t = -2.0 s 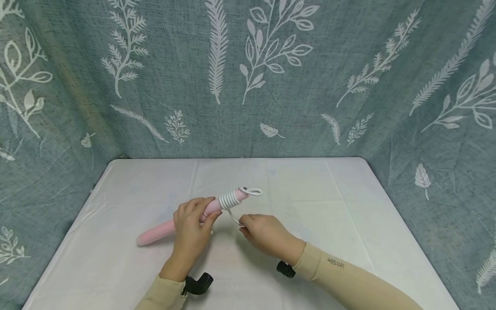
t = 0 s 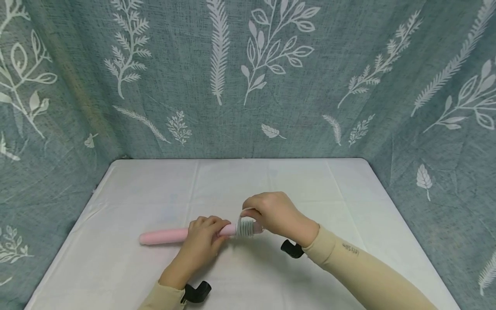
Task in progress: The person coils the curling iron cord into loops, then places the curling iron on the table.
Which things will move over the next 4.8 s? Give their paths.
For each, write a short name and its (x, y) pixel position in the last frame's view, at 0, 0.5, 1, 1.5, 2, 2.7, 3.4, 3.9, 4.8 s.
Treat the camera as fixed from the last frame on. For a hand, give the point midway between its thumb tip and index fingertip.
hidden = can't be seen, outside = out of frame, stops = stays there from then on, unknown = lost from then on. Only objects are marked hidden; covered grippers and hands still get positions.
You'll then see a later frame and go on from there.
pink curling iron with white cord: (202, 233) (207, 233) (213, 235) (213, 228) (210, 223) (195, 216) (196, 219) (201, 231) (208, 239)
left hand: (221, 228) (224, 231) (229, 235) (226, 225) (223, 219) (209, 204) (212, 207) (221, 224) (229, 236)
right hand: (235, 212) (241, 203) (243, 206) (241, 218) (249, 214) (237, 242) (229, 248) (225, 238) (232, 229)

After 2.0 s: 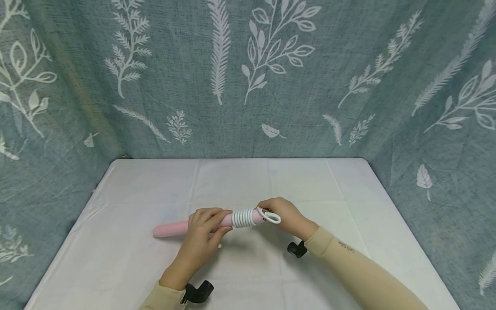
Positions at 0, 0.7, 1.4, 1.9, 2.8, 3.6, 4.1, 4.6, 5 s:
pink curling iron with white cord: (210, 223) (195, 216) (196, 219) (201, 231) (208, 239) (211, 241) (212, 234) (215, 223) (211, 215)
left hand: (223, 219) (209, 204) (213, 207) (221, 223) (229, 236) (229, 240) (228, 234) (228, 219) (227, 206)
right hand: (250, 214) (237, 242) (230, 248) (226, 238) (232, 229) (238, 220) (241, 217) unknown

